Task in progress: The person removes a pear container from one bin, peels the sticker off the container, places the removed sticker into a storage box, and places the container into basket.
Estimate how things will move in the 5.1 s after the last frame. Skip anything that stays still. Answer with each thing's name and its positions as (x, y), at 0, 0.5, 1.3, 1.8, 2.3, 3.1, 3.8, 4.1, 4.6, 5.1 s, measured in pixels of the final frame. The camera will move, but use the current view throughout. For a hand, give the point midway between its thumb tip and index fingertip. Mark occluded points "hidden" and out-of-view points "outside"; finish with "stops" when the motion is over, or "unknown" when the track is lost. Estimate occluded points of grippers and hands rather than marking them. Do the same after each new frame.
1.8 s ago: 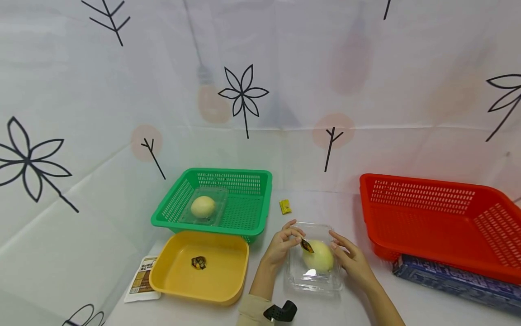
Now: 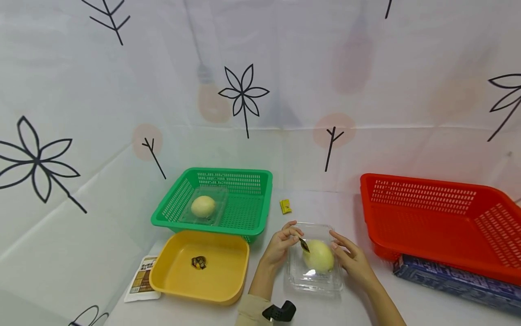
black and yellow sticker: (304, 244) (303, 244) (302, 243) (300, 242) (298, 240) (295, 238) (287, 246) (274, 252) (233, 254) (223, 260)
left hand: (307, 239) (306, 238) (305, 238) (305, 237) (304, 237) (303, 233) (292, 242) (278, 247) (234, 251) (224, 257)

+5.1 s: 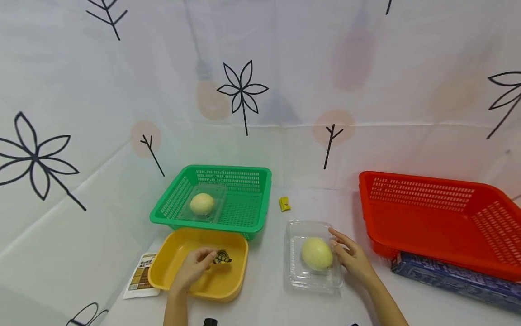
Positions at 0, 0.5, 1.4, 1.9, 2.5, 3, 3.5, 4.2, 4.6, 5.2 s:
clear plastic container with pear: (313, 255) (313, 255) (313, 255) (313, 255) (313, 255) (313, 255) (313, 255) (313, 255) (312, 257) (285, 214)
left hand: (223, 254) (226, 261) (228, 263) (223, 254) (225, 243) (271, 237) (300, 248) (300, 250) (299, 256) (269, 221)
right hand: (339, 238) (339, 239) (339, 239) (339, 239) (339, 239) (339, 238) (339, 239) (344, 254) (343, 257) (318, 222)

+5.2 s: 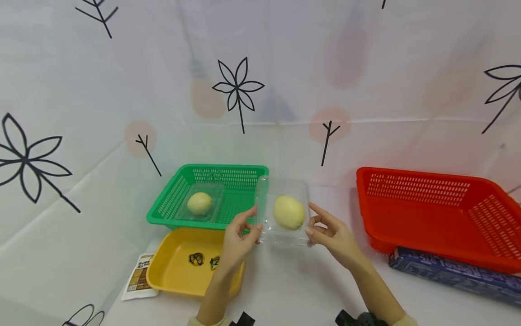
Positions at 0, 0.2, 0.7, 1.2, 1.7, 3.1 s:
clear plastic container with pear: (283, 212) (268, 202) (240, 192) (232, 194) (234, 198) (237, 201)
left hand: (267, 219) (253, 209) (223, 199) (217, 198) (221, 201) (225, 203)
right hand: (316, 219) (300, 209) (266, 199) (255, 196) (254, 197) (254, 202)

